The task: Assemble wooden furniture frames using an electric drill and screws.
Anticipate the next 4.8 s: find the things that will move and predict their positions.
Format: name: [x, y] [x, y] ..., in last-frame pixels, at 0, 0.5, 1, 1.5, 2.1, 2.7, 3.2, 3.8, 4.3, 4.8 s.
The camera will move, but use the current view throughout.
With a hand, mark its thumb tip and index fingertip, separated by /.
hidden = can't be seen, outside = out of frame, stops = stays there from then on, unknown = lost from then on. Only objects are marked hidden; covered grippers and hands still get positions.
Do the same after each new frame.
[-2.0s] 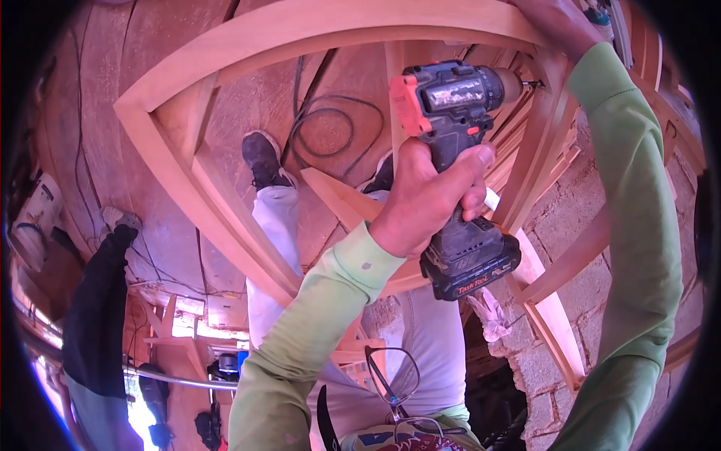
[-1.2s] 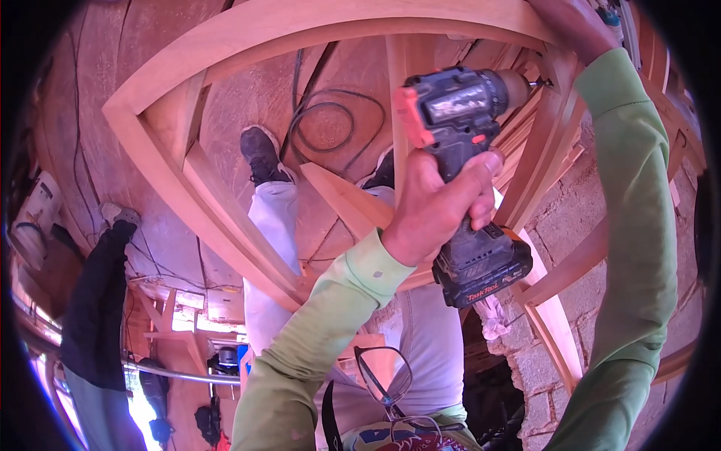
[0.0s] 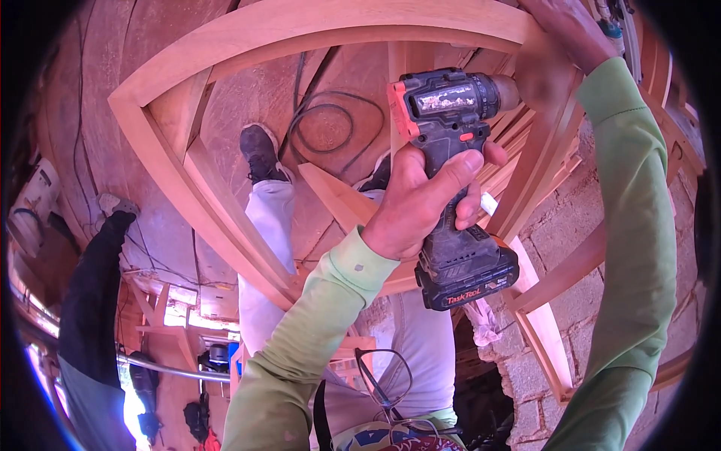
left hand: [480, 156]/[487, 136] [483, 156]/[486, 147] [486, 158]/[486, 159] [485, 152]/[490, 158] [485, 159]/[491, 142] [479, 157]/[483, 146] [482, 161]/[487, 149] [484, 162]/[491, 138] [482, 158]/[491, 158] [488, 155]/[495, 142]

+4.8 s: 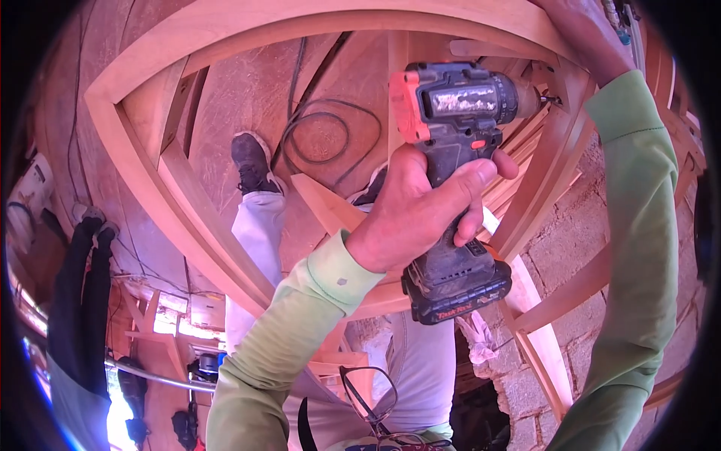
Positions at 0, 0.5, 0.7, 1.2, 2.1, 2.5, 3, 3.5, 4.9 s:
black and orange cordless drill: [454, 161] [459, 168] [459, 172] [461, 174] [346, 306] [339, 324] [437, 191] [451, 171] [448, 160]
wooden chair frame: [552, 171] [555, 170] [554, 168] [554, 164] [539, 187] [531, 189] [537, 174] [539, 166] [536, 168]
left hand: [494, 168]/[500, 154] [490, 173]/[495, 182] [495, 174]/[503, 164] [495, 177]/[493, 181] [364, 315]/[380, 280] [368, 337]/[382, 306] [473, 192]/[476, 177] [484, 165]/[487, 154] [481, 158]/[485, 151]
right hand: outside outside outside outside [560, 102]/[593, 113] [547, 91]/[591, 102] [588, 117]/[568, 105] [580, 119]/[561, 106] [577, 126]/[560, 111]

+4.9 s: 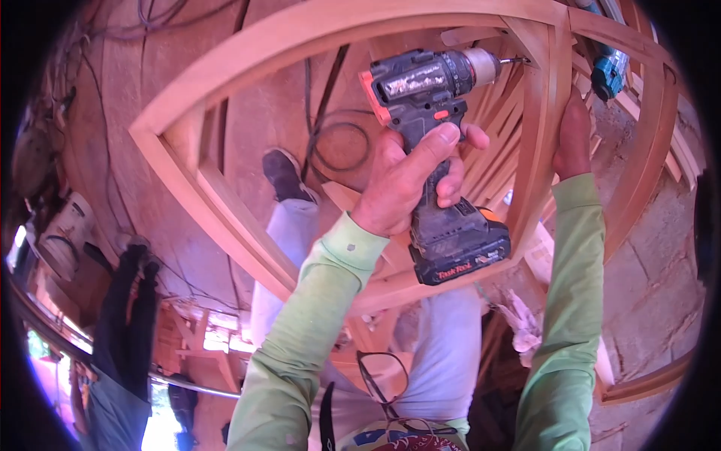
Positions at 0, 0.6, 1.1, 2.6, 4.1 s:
black and orange cordless drill: [430, 138] [429, 129] [424, 128] [434, 135] [412, 139]
wooden chair frame: [541, 135] [534, 149] [538, 144] [544, 144] [543, 140]
left hand: [455, 128]/[465, 123] [444, 124]/[455, 111] [451, 125]/[457, 121] [464, 136]/[469, 134] [442, 138]/[450, 114]
right hand: [569, 83]/[550, 73] [563, 80]/[543, 71] [568, 82]/[552, 72] [570, 89]/[552, 80] [540, 80]/[555, 84]

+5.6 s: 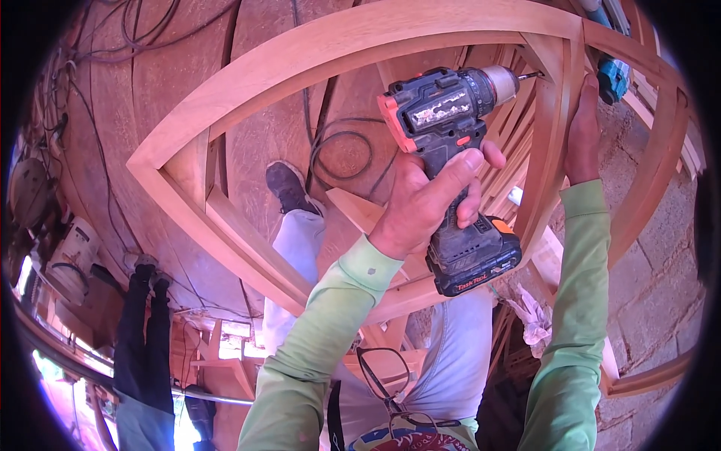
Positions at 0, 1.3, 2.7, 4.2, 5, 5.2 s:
black and orange cordless drill: [451, 156] [450, 154] [348, 308] [434, 342] [436, 326] [432, 313]
wooden chair frame: [552, 147] [548, 143] [543, 174] stops
left hand: [479, 156]/[481, 136] [483, 155]/[484, 154] [384, 316]/[388, 285] [465, 341]/[459, 330] [461, 329]/[458, 324] [452, 331]/[442, 316]
right hand: [593, 79]/[564, 69] [587, 79]/[559, 69] [553, 214]/[542, 199] [488, 322]/[494, 307] [468, 323]/[464, 312] [468, 321]/[464, 311]

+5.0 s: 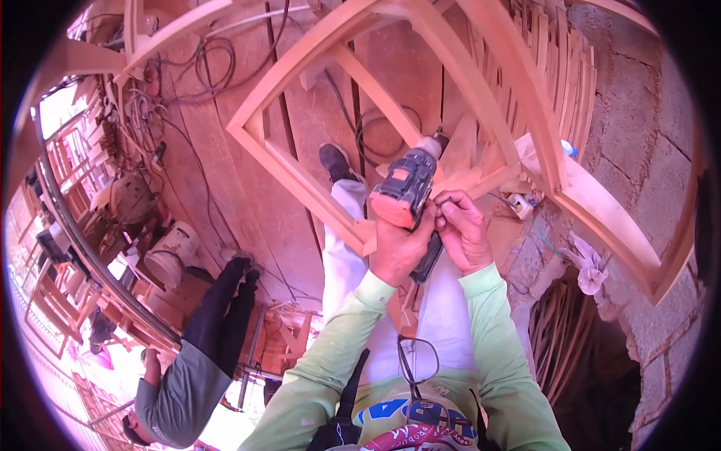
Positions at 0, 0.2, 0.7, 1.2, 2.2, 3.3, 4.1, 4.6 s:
black and orange cordless drill: [409, 201] [414, 200] [402, 192] [414, 175] hidden [425, 171] stops
left hand: [435, 206]/[431, 201] [434, 214]/[427, 206] [413, 200]/[401, 178] [429, 176]/[426, 166] unknown
right hand: [449, 207]/[442, 198] [453, 209]/[447, 201] [507, 152]/[509, 146] [497, 147]/[497, 139] [496, 150]/[495, 144] stops

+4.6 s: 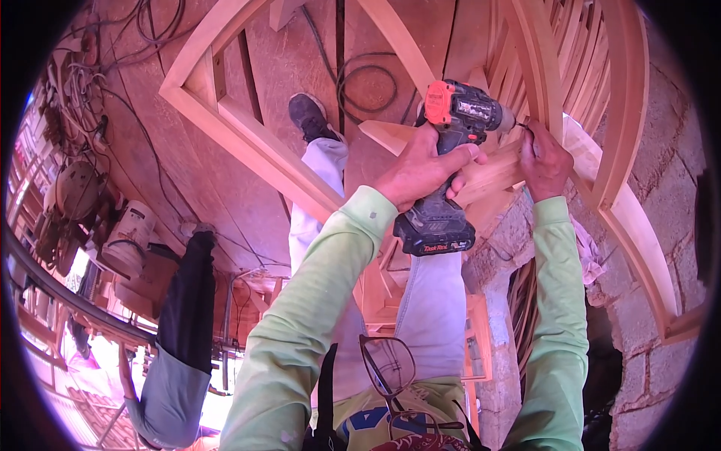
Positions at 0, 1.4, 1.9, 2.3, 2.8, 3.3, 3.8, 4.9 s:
black and orange cordless drill: [454, 149] [455, 142] [459, 135] [463, 144] [461, 143] [460, 135] [459, 133] [454, 132]
wooden chair frame: [539, 56] [539, 56] [539, 56] [543, 60] [542, 60] [545, 58] [550, 58] [539, 31]
left hand: [476, 152]/[473, 141] [476, 148]/[475, 145] [482, 148]/[479, 135] [489, 153]/[485, 145] [487, 149]/[484, 142] [487, 144]/[484, 142] [484, 141]/[480, 138] [477, 122]/[479, 131]
right hand: [527, 130]/[531, 127] [585, 157]/[592, 145] [652, 72]/[620, 67] [646, 71]/[620, 66] [651, 74]/[622, 59] [648, 75]/[626, 59] [646, 72]/[617, 57] [634, 80]/[617, 80]

